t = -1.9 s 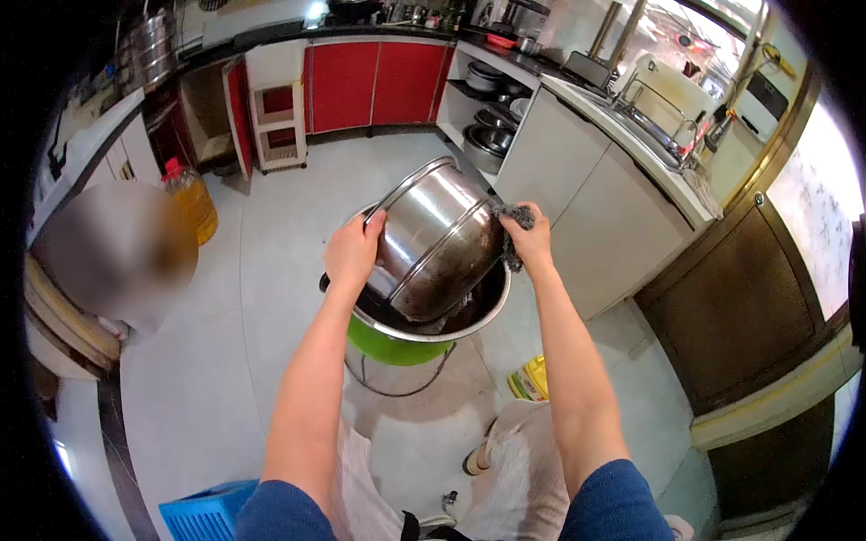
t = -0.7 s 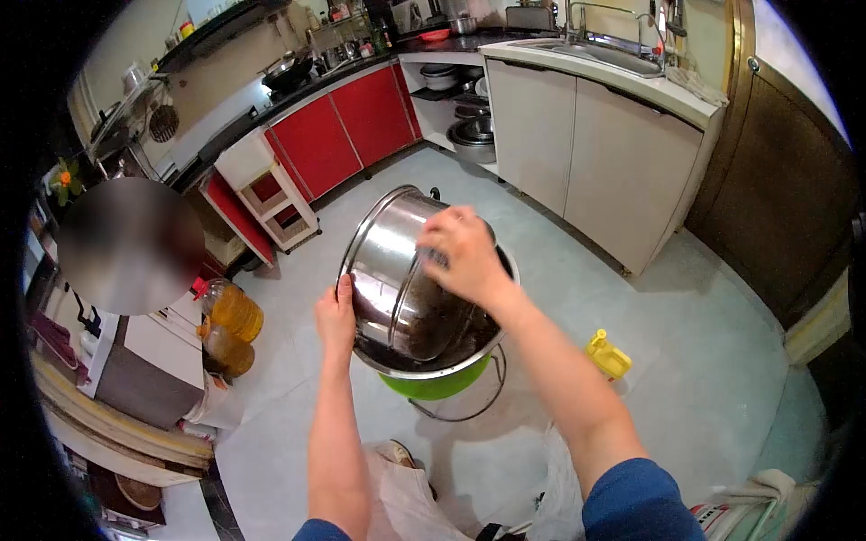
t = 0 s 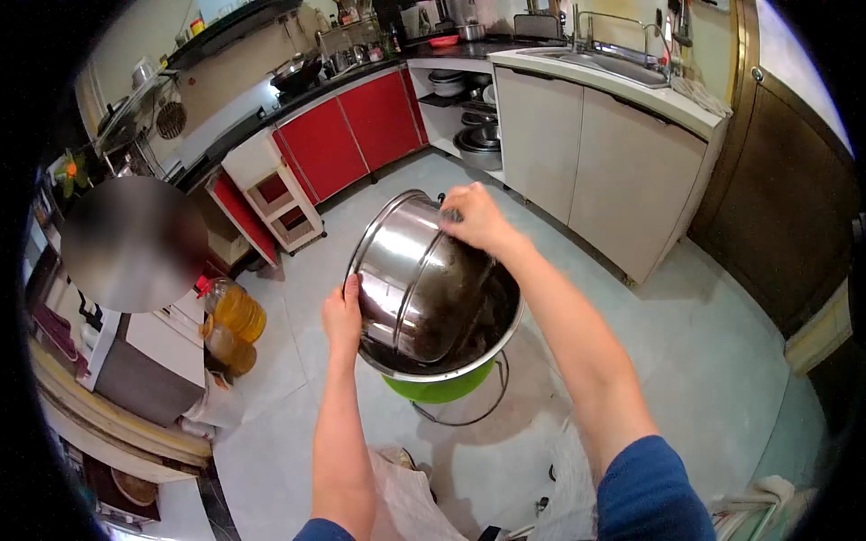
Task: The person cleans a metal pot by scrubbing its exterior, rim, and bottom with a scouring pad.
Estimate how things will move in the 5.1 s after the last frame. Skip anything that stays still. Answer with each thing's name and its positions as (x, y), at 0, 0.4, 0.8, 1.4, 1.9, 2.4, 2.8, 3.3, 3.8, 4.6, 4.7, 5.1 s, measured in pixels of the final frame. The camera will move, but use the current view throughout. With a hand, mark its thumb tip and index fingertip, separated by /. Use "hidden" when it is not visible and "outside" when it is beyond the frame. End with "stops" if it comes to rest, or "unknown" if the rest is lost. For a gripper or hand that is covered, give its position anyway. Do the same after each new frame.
steel wool scouring pad: (451, 216) (470, 211) (457, 310) (462, 307) (481, 255) (503, 225) (413, 353) (430, 316) (433, 365) (442, 344) (431, 380) (454, 333)
left hand: (353, 274)/(354, 290) (353, 273)/(354, 288) (350, 273)/(351, 290) (353, 274)/(353, 292) (353, 274)/(352, 294) (353, 276)/(355, 295) (351, 282)/(351, 297) (356, 282)/(356, 304) stops
right hand: (443, 226)/(445, 213) (458, 214)/(464, 204) (447, 306)/(453, 296) (446, 295)/(454, 290) (472, 246)/(477, 245) (486, 221)/(489, 223) (406, 349)/(405, 340) (428, 315)/(421, 306) (408, 374)/(405, 370) (428, 332)/(425, 325) (422, 360)/(416, 357) (434, 324)/(434, 320)

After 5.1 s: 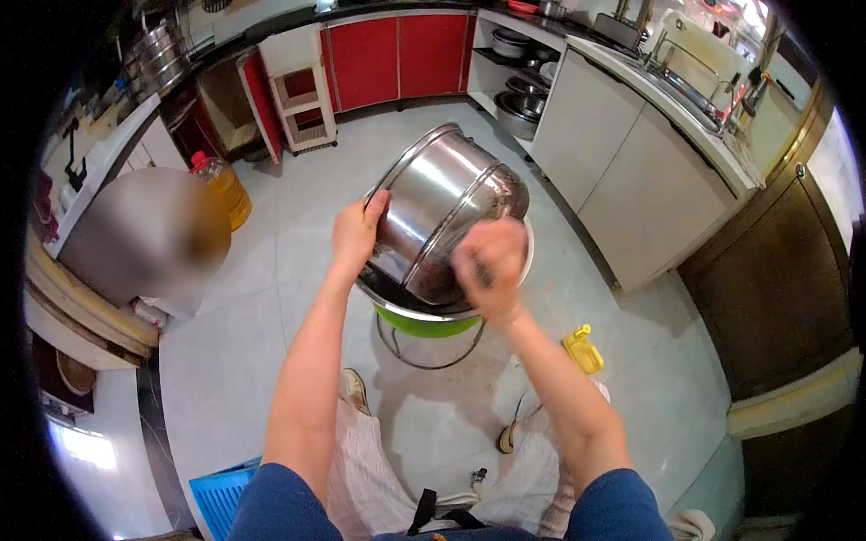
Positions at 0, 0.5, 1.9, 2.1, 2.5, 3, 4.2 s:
stainless steel pot with black handles: (441, 216) (443, 214) (438, 213) (438, 213) (446, 223) (438, 225) (420, 216)
steel wool scouring pad: (480, 272) (519, 226) (508, 261) (516, 255) (539, 254) (523, 226) (434, 139)
left hand: (383, 192)/(378, 213) (376, 193)/(372, 212) (357, 300)/(358, 257) (357, 291)/(358, 259) (367, 269)/(365, 244) (377, 231)/(370, 219) (360, 197)/(355, 193)
right hand: (462, 256)/(466, 252) (508, 218)/(517, 215) (508, 236)/(505, 233) (514, 232)/(513, 230) (539, 227)/(544, 218) (534, 196)/(532, 191) (429, 149)/(424, 128)

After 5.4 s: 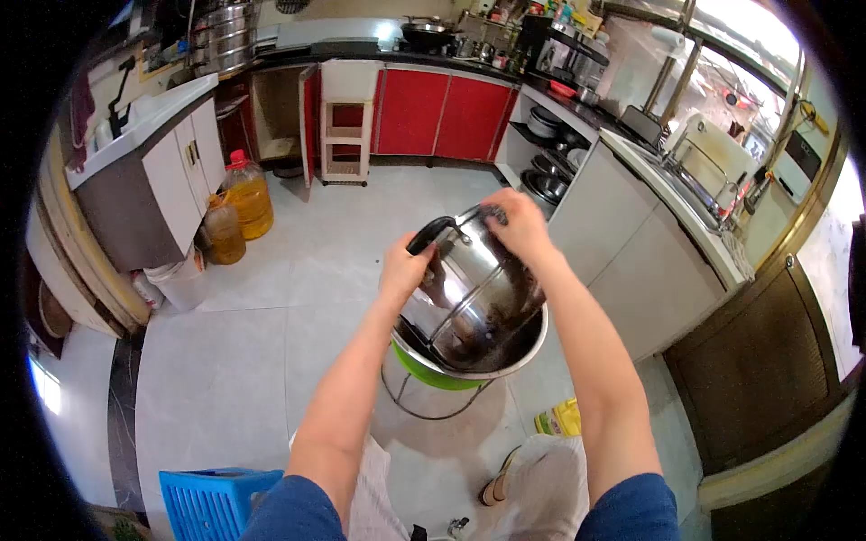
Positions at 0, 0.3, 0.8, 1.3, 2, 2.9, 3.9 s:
steel wool scouring pad: (494, 215) (507, 259) (521, 284) (531, 304) (561, 258) (524, 313) (550, 286)
left hand: (432, 244)/(429, 242) (438, 248)/(434, 243) (434, 248)/(431, 253) (428, 242)/(422, 253) (420, 241)/(418, 248) (410, 238)/(410, 239) (407, 242)/(409, 250)
right hand: (488, 221)/(487, 204) (502, 262)/(501, 246) (512, 280)/(512, 269) (519, 293)/(524, 288) (550, 253)/(552, 249) (515, 306)/(522, 296) (546, 278)/(554, 270)

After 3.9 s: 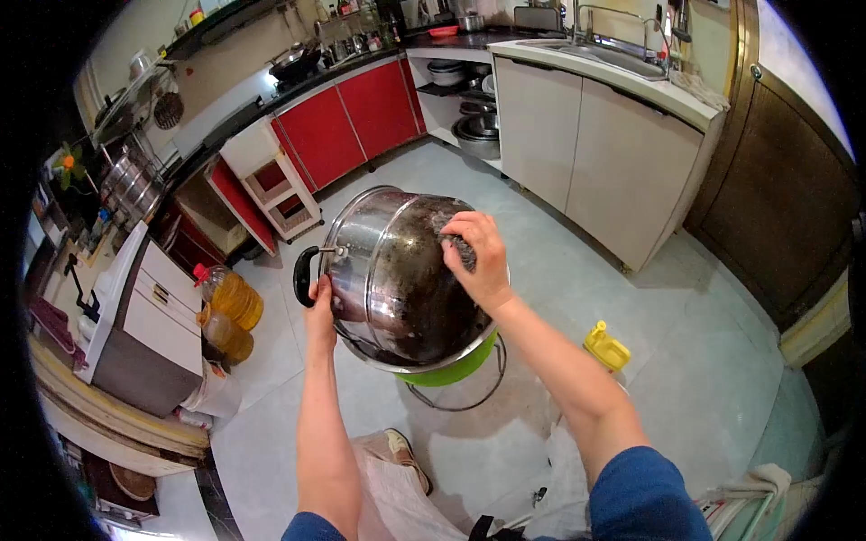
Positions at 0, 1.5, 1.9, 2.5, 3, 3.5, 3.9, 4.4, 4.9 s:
steel wool scouring pad: (459, 249) (481, 223) (485, 223) (464, 234) (493, 220) (457, 219) (440, 236) (411, 273) (425, 215)
left hand: (324, 278)/(331, 283) (323, 277)/(332, 285) (323, 276)/(331, 283) (323, 276)/(331, 279) (323, 274)/(332, 279) (325, 275)/(333, 281) (328, 276)/(335, 276) (334, 261)/(342, 265) (339, 260)/(347, 271)
right hand: (451, 242)/(452, 230) (471, 221)/(472, 214) (470, 222)/(474, 217) (449, 230)/(451, 222) (478, 215)/(480, 211) (449, 221)/(451, 215) (428, 235)/(428, 224) (406, 272)/(396, 267) (418, 222)/(410, 216)

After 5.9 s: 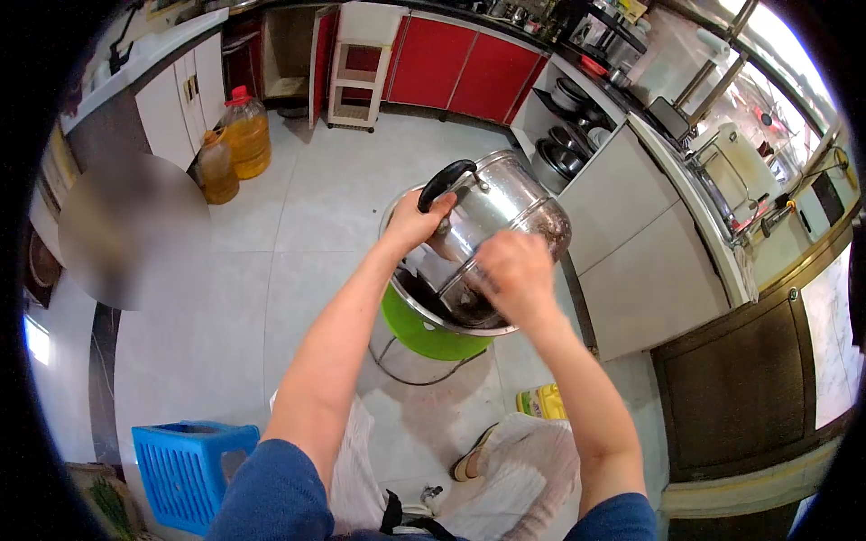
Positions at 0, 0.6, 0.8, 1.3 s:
steel wool scouring pad: (487, 280) (474, 301) (560, 226) (571, 258)
right hand: (488, 276)/(484, 268) (472, 295)/(468, 288) (553, 219)/(553, 210) (560, 251)/(566, 243)

